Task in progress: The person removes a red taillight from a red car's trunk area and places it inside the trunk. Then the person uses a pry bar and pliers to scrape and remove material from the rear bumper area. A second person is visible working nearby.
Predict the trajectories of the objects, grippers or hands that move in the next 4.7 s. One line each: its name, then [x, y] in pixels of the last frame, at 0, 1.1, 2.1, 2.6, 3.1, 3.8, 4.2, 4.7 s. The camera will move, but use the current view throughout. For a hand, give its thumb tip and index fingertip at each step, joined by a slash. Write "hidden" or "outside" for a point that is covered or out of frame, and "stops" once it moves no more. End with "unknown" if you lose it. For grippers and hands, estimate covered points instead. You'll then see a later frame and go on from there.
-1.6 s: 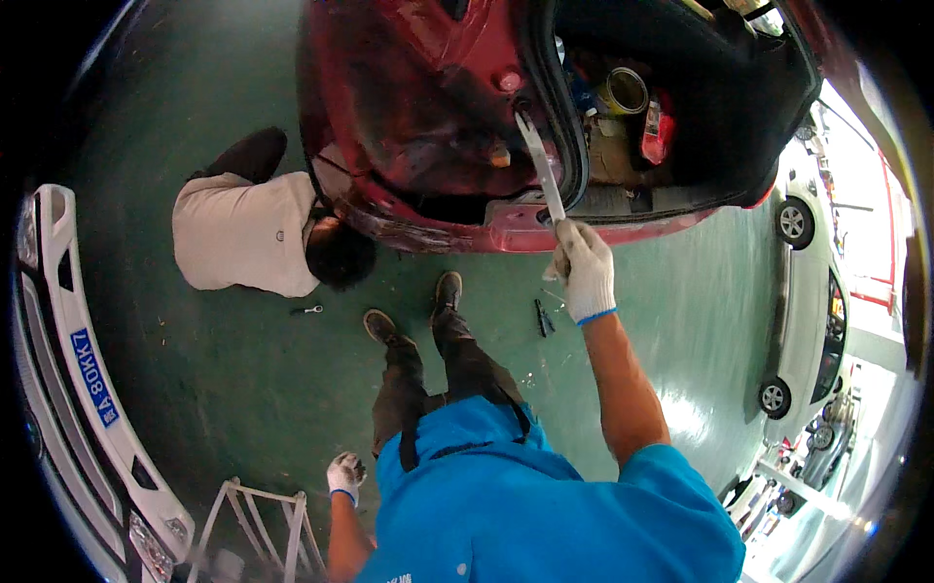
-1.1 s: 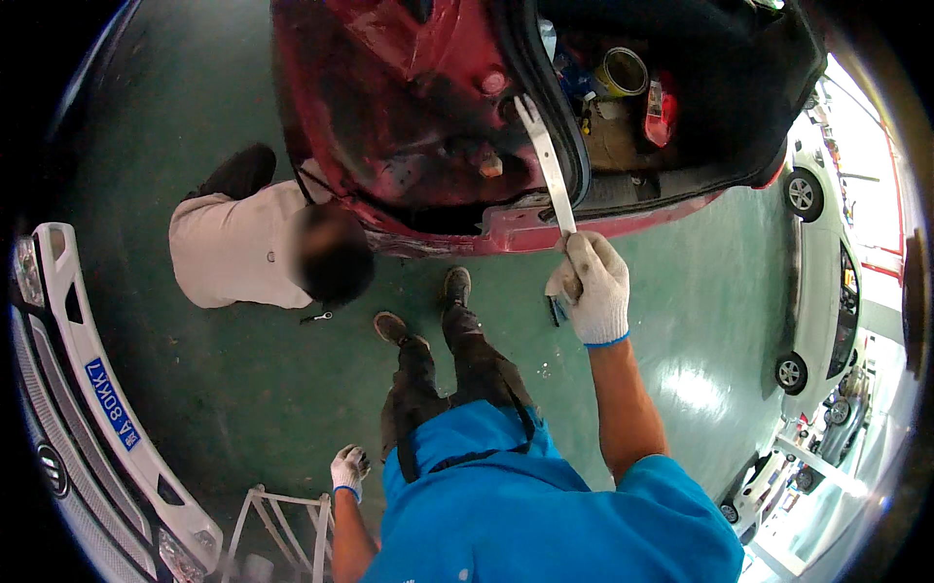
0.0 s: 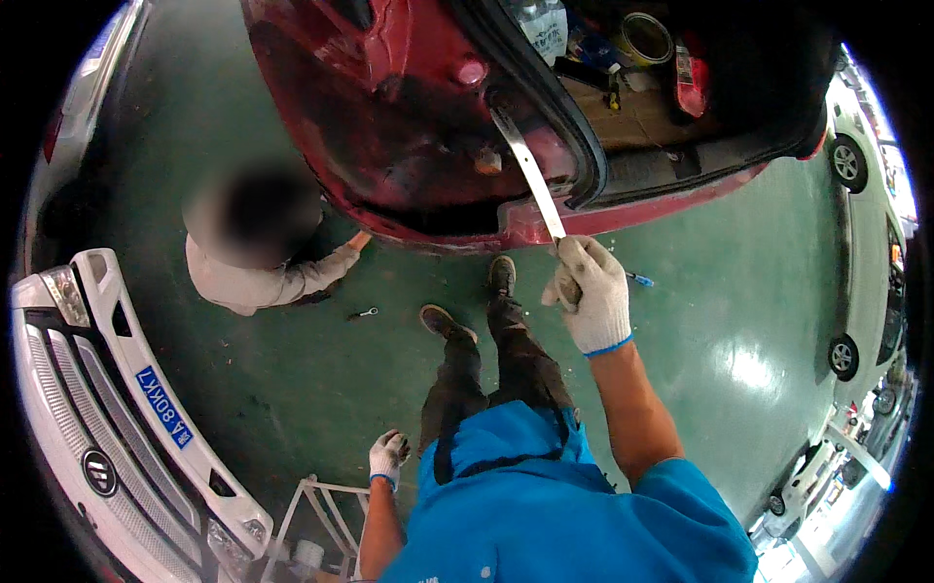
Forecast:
forked metal pry bar: [539, 187] [506, 202] [517, 195] [536, 190] [521, 207] [512, 188] [519, 181] [526, 173]
left hand: [398, 435]/[395, 430] [396, 428]/[393, 423] [394, 423]/[391, 418] [394, 418]/[392, 412] [494, 238]/[474, 215] [541, 201]/[508, 192] [541, 195]/[518, 182] [551, 179]/[545, 181]
right hand: [570, 241]/[553, 251] [544, 257]/[524, 268] [561, 252]/[538, 260] [563, 242]/[539, 244] [537, 277]/[527, 267] [510, 291]/[516, 269] [502, 276]/[492, 267] [519, 286]/[518, 283]

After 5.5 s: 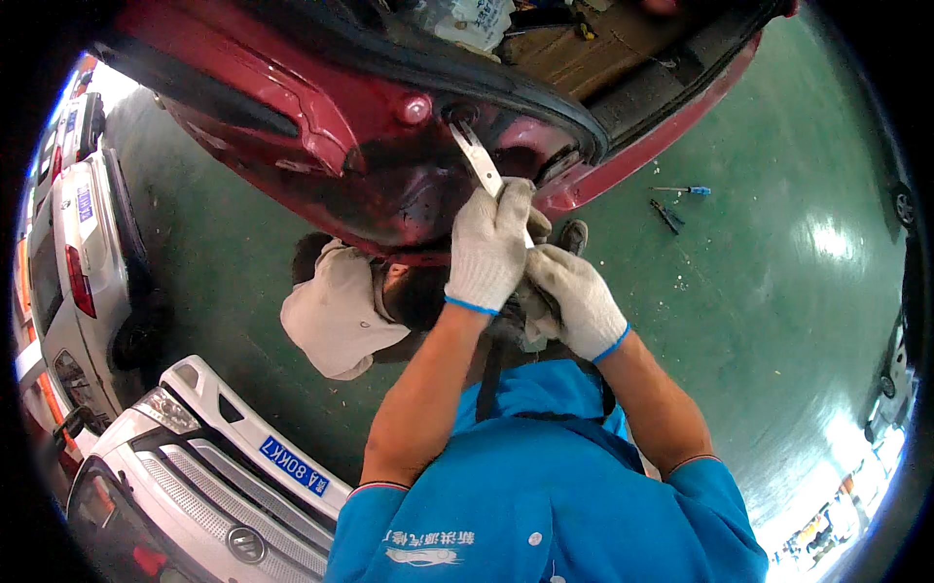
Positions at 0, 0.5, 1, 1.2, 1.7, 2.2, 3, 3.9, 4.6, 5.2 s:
forked metal pry bar: [496, 189] [540, 180] [554, 155] [599, 141] [549, 147] [544, 161] [604, 195] [611, 98] hidden hidden
left hand: [522, 182]/[526, 190] [520, 292]/[507, 268] [464, 404]/[463, 395] [465, 400]/[465, 396] [458, 388]/[457, 387] [459, 382]/[459, 380] [458, 380]/[450, 375] [496, 56]/[491, 36] [489, 45]/[476, 34] [405, 52]/[379, 36]
right hand: [528, 279]/[516, 271] [568, 254]/[570, 234] [589, 199]/[594, 190] [589, 204]/[595, 193] [575, 195]/[590, 194] [572, 202]/[585, 202] [593, 241]/[592, 248] [627, 117]/[626, 119] [666, 168]/[677, 155] [660, 243]/[663, 238]

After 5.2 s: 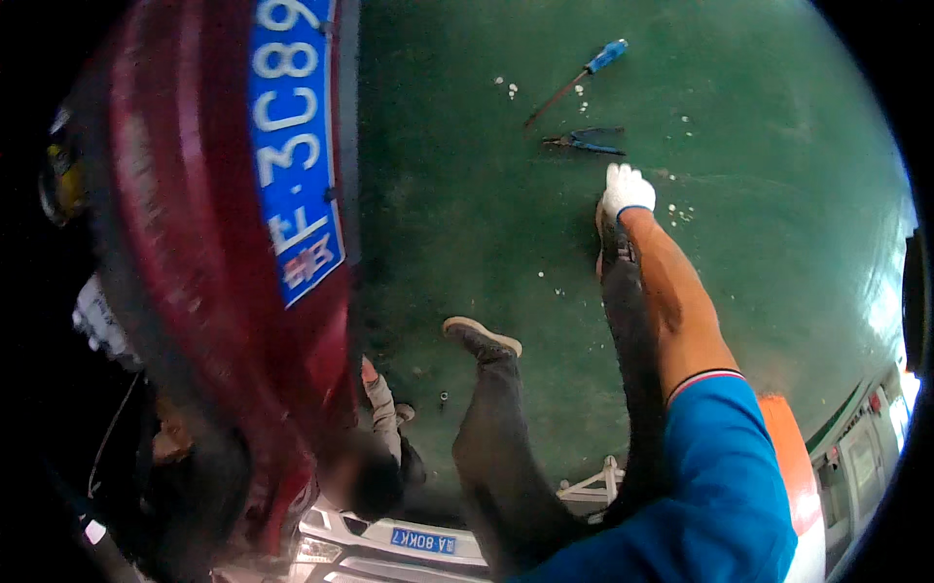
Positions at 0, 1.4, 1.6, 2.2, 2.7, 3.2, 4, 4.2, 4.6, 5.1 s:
blue and black handled pliers: [584, 141] [402, 396] [364, 398] [314, 419] [344, 441] [352, 471] [359, 471] [368, 464] [362, 410] [450, 424]
left hand: [153, 550]/[142, 537] outside outside outside outside/[234, 581] outside outside outside outside/[247, 578] outside
right hand: [612, 188]/[613, 175] outside outside outside outside outside outside outside outside outside/[376, 579]

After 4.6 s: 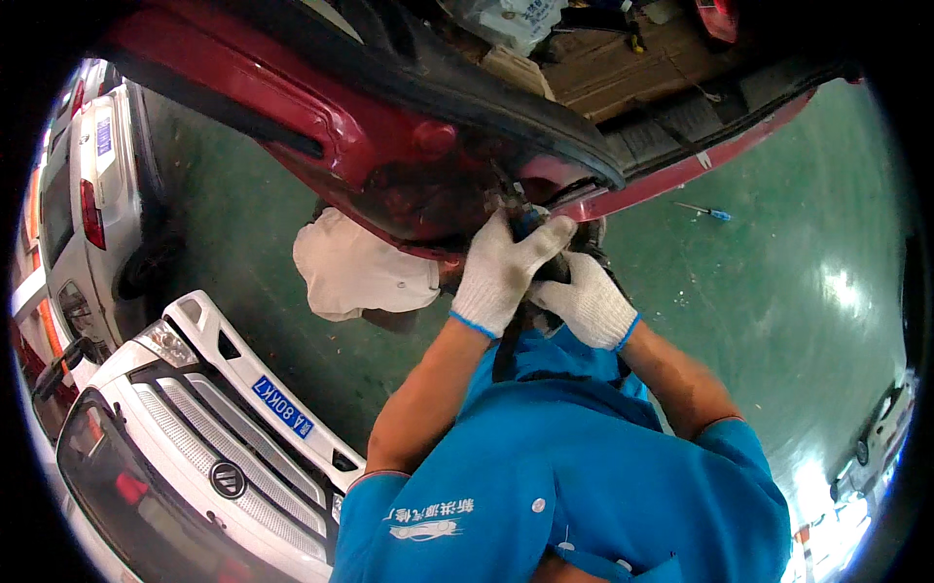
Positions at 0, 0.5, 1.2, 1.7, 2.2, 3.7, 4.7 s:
blue and black handled pliers: [527, 226] [537, 291] [608, 301] [581, 266] [541, 223] [565, 215] [527, 231]
left hand: [559, 226]/[550, 220] [573, 297]/[552, 285] [584, 250]/[588, 242] [574, 254]/[584, 251] [520, 197]/[541, 200] [551, 154]/[570, 170] [528, 201]/[522, 217]
right hand: [534, 291]/[532, 285] [551, 340]/[560, 320] [620, 361]/[609, 344] [591, 349]/[578, 318] [575, 300]/[554, 274] [583, 289]/[578, 281] [573, 334]/[504, 284]

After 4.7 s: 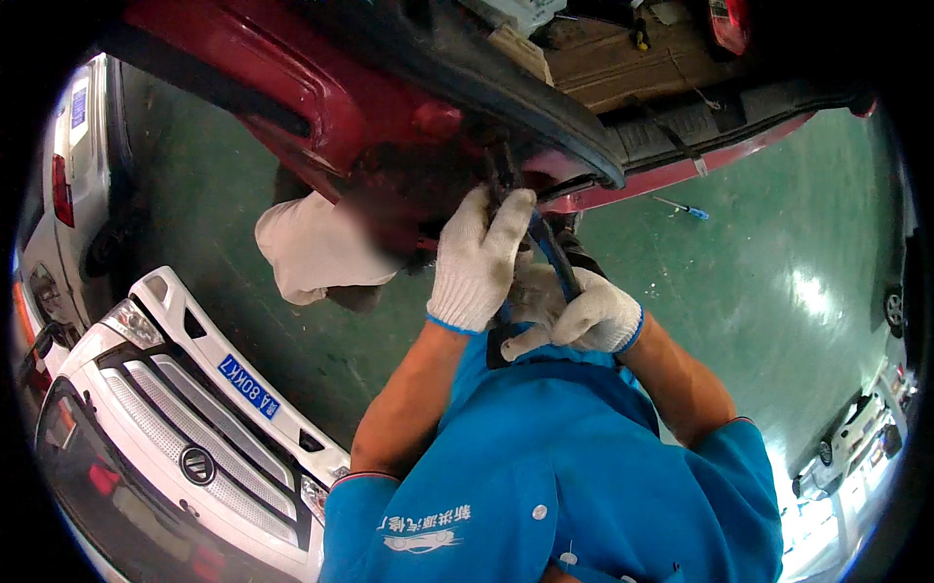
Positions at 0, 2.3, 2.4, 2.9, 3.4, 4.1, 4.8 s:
blue and black handled pliers: [525, 226] [523, 251] [517, 248] [515, 256] [494, 263] [502, 256] [516, 237]
left hand: [532, 195]/[519, 210] [547, 231]/[552, 224] [541, 227]/[544, 211] [532, 205]/[537, 203] [512, 215]/[525, 213] [511, 214]/[528, 206] [500, 202]/[514, 199]
right hand: [566, 336]/[494, 278] [538, 347]/[525, 332] [547, 352]/[496, 316] [588, 311]/[466, 291] [535, 298]/[450, 291] [486, 280]/[473, 294] [519, 309]/[509, 297]

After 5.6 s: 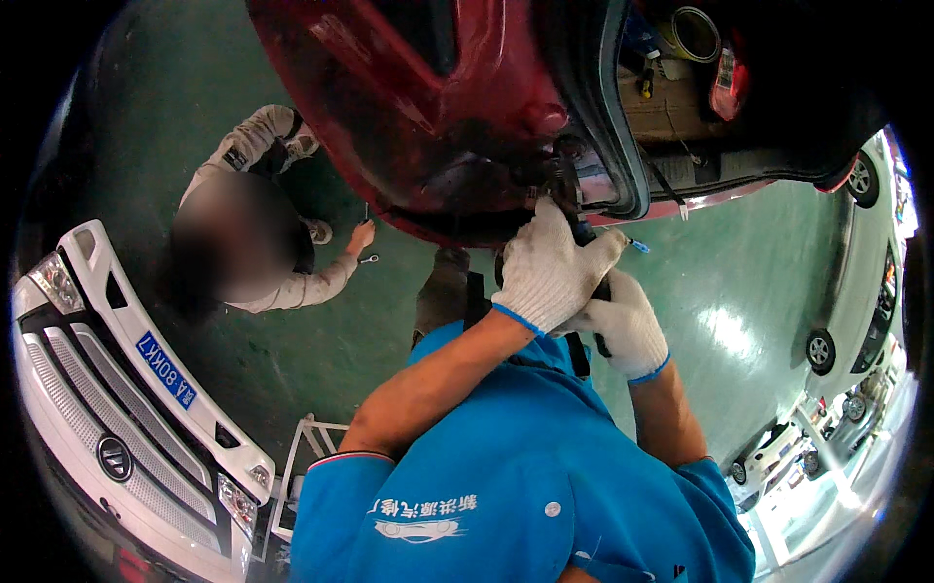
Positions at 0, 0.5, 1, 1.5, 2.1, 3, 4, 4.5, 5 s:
forked metal pry bar: hidden hidden hidden [673, 177] [662, 262] [666, 318] [538, 205] [533, 203] [536, 195]
blue and black handled pliers: [575, 230] [566, 229] [546, 236] [525, 273] [583, 304] [499, 287] outside stops
left hand: [615, 242]/[557, 219] [593, 239]/[541, 228] [591, 249]/[548, 217] [544, 277]/[537, 233] [585, 320]/[585, 284] [523, 306]/[514, 279] [511, 7]/outside [520, 21]/outside [513, 15]/outside
right hand: [565, 314]/[564, 300] [540, 306]/[535, 291] [534, 300]/[529, 289] [664, 188]/[684, 162] [690, 309]/[688, 298] [628, 308]/[608, 271] [539, 217]/[519, 231] [529, 205]/[506, 223] [538, 199]/[515, 218]

